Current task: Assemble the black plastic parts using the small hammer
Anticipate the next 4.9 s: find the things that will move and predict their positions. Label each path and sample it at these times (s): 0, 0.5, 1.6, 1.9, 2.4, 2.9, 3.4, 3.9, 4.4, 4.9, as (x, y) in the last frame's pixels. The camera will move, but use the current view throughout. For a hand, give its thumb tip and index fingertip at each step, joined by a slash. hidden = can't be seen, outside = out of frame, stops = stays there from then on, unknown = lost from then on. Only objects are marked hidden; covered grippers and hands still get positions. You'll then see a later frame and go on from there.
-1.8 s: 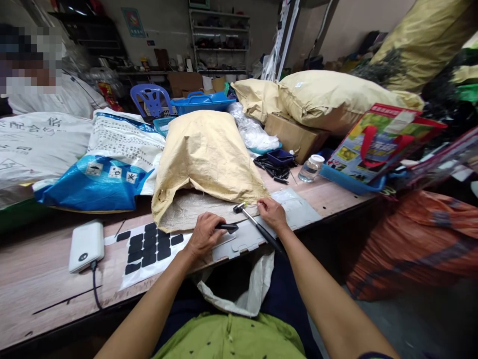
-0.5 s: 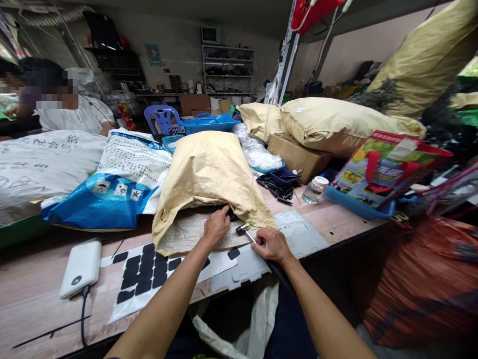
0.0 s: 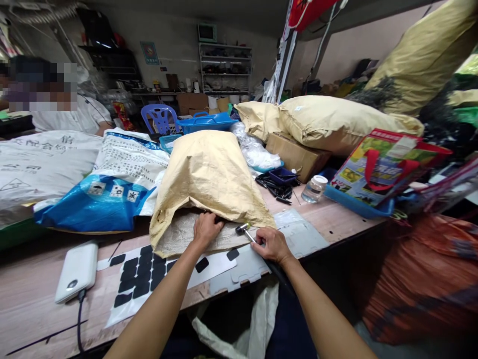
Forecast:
small hammer with black handle: (261, 248) (260, 248) (238, 259) (240, 257) (263, 246) stops
black plastic part: (218, 218) (213, 238) (210, 239) (212, 240) (211, 235) (214, 238) (215, 239) (217, 242) (216, 240) (216, 245)
left hand: (221, 222)/(218, 222) (217, 241)/(216, 235) (216, 242)/(214, 239) (216, 242)/(215, 238) (213, 238)/(214, 235) (214, 239)/(216, 236) (214, 239)/(217, 237) (213, 239)/(218, 238) (212, 236)/(213, 244) (212, 238)/(211, 250)
right hand: (255, 243)/(260, 244) (253, 243)/(260, 244) (228, 251)/(219, 236) (232, 250)/(223, 234) (256, 239)/(249, 231) (218, 242)/(218, 236) (213, 241)/(219, 242) (213, 242)/(221, 247) (213, 247)/(223, 247) (213, 246)/(222, 251)

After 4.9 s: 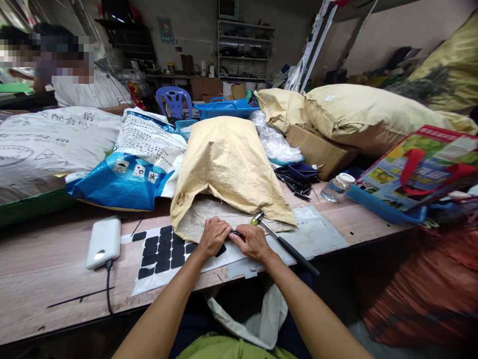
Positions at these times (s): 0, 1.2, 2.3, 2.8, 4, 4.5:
right hand: (231, 234)/(240, 240) (285, 214)/(284, 214) (285, 214)/(285, 214) (286, 214)/(285, 215) (286, 220)/(286, 218) (269, 235)/(273, 236)

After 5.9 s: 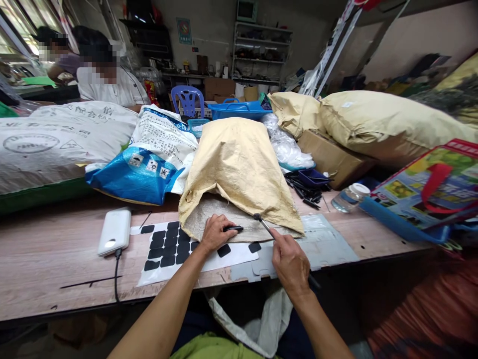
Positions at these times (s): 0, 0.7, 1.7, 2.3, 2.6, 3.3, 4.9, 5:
black plastic part: (232, 228) (240, 231) (241, 235) (238, 233) (237, 233) (235, 234) hidden hidden
left hand: (236, 231)/(237, 228) (236, 230)/(240, 228) (237, 233)/(240, 231) (237, 234)/(239, 231) (237, 235)/(239, 232) (234, 236)/(234, 233) (237, 311)/(238, 308) (239, 312)/(239, 312)
right hand: (279, 243)/(271, 228) (240, 235)/(241, 233) (237, 241)/(241, 237) (241, 242)/(242, 236) (242, 242)/(241, 236) (245, 240)/(241, 230) (289, 224)/(286, 220) (289, 223)/(286, 220)

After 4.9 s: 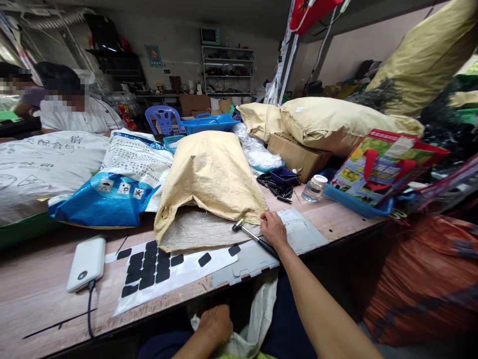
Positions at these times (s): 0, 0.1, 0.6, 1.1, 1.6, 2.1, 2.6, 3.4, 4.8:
small hammer with black handle: (261, 242) (261, 242) (261, 242) (261, 242) (261, 242) (261, 242) (261, 242) (238, 252) (257, 245)
black plastic part: hidden hidden hidden hidden (212, 235) (211, 237) (212, 239) (210, 238) (212, 245)
left hand: (226, 318)/(228, 316) (228, 318)/(229, 319) (215, 220)/(217, 222) (234, 212)/(234, 208) (213, 238)/(217, 224) (210, 240)/(210, 235) (212, 243)/(212, 238) (213, 243)/(213, 239) (216, 243)/(216, 244)
right hand: (265, 221)/(262, 218) (265, 221)/(262, 218) (266, 221)/(262, 219) (265, 221)/(262, 219) (265, 221)/(261, 219) (264, 221)/(263, 220) (258, 240)/(259, 240) (235, 250)/(225, 237) (216, 255)/(220, 255)

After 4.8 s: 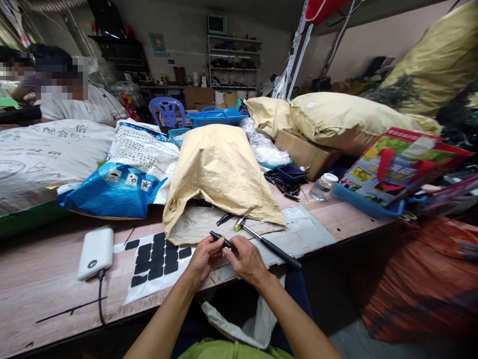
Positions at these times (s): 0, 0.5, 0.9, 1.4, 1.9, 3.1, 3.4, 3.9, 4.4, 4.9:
black plastic part: (221, 239) (226, 242) (226, 244) (227, 244) (230, 246) (221, 252) (246, 299) hidden hidden hidden
black plastic part: (224, 218) (224, 218) (224, 218) (224, 218) (224, 218) (224, 218) (224, 218) (224, 218) (222, 214) (218, 234)
left hand: (226, 238)/(225, 239) (229, 235)/(222, 245) (231, 238)/(225, 248) (232, 239)/(225, 249) (234, 242)/(227, 251) (226, 246)/(225, 252) (246, 312)/(243, 310) (241, 315)/(242, 302) (228, 216)/(225, 214) (220, 235)/(219, 232)
right hand: (226, 250)/(229, 250) (226, 249)/(231, 252) (226, 252)/(232, 259) (228, 252)/(235, 260) (229, 254)/(239, 263) (242, 253)/(237, 245) (243, 248)/(239, 241) stops

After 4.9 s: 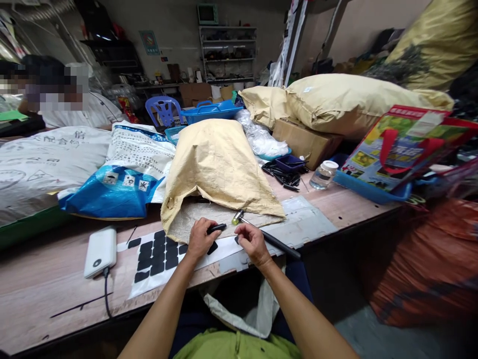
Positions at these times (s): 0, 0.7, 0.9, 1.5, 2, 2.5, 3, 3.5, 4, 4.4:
small hammer with black handle: (264, 234) (264, 234) (262, 232) (241, 243) (244, 244) (260, 231) stops
right hand: (238, 239)/(236, 235) (243, 227)/(240, 225) (253, 227)/(255, 223) (233, 232)/(224, 221) (237, 235)/(227, 223) (251, 225)/(244, 218) (221, 232)/(226, 230) (220, 230)/(225, 234) (228, 236)/(227, 235) (232, 230)/(229, 231)

